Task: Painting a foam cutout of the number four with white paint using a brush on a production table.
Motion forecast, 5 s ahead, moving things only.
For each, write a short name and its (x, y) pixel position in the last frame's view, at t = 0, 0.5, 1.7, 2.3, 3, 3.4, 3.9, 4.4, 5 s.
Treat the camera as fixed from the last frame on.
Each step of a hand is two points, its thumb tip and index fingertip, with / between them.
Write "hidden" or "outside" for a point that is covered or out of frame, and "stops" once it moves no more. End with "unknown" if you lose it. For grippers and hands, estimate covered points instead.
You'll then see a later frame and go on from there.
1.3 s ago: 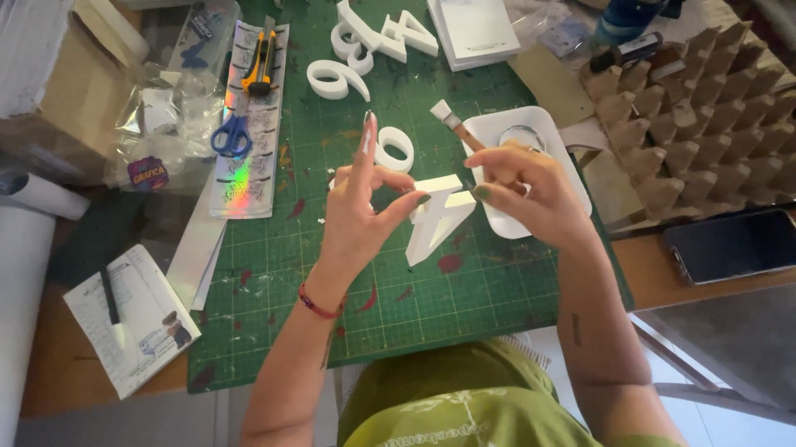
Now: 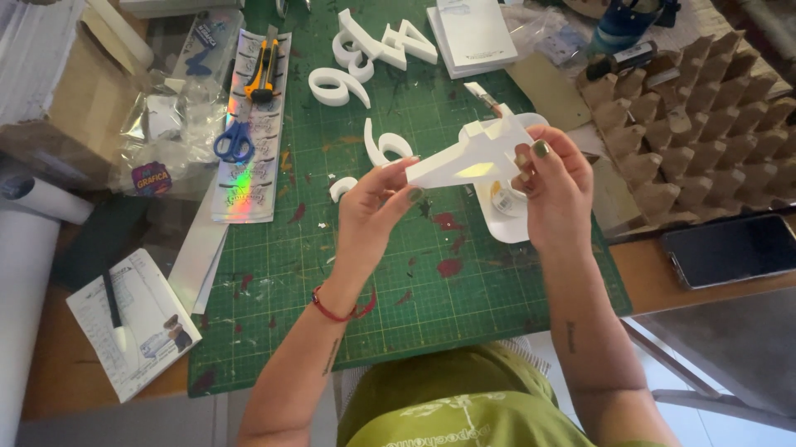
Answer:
white foam number four: (476, 156) (431, 147) (430, 149) (426, 150) (425, 148) (432, 149) (427, 148) (426, 149) (417, 148)
wooden-handled paintbrush: (507, 120) (587, 113) (507, 172) (506, 182) (549, 151) (543, 149) (545, 155) (543, 154) (558, 141)
left hand: (422, 193)/(416, 160) (381, 174)/(378, 151) (395, 175)/(383, 158) (385, 171)/(377, 154) (384, 172)/(374, 153) (388, 174)/(382, 155) (385, 176)/(379, 157) (386, 175)/(377, 159) (378, 170)/(368, 155)
right hand: (537, 146)/(525, 136) (600, 143)/(607, 149) (519, 179)/(515, 186) (514, 184)/(507, 191) (588, 160)/(576, 165) (582, 150)/(565, 160) (596, 149)/(575, 161) (590, 148)/(569, 160) (609, 140)/(589, 142)

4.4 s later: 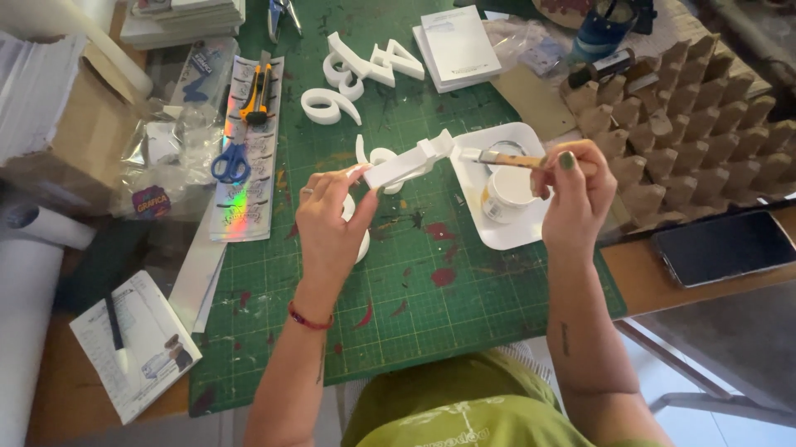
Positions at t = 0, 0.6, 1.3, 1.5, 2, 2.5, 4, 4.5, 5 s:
wooden-handled paintbrush: (525, 161) (537, 149) (502, 179) (507, 183) (516, 174) (493, 185) (514, 166) (511, 163) (520, 167)
left hand: (375, 189)/(366, 173) (367, 184)/(357, 170) (364, 183)/(358, 170) (365, 183)/(357, 170) (363, 183)/(358, 171) (375, 187)/(369, 174) (364, 178)/(375, 169) stops
right hand: (568, 154)/(551, 166) (586, 145)/(568, 148) (529, 185)/(513, 187) (535, 188)/(518, 191) (543, 172)/(527, 181) (519, 182)/(504, 189) (568, 169)/(539, 169) (546, 166)/(531, 168) (580, 169)/(551, 169)

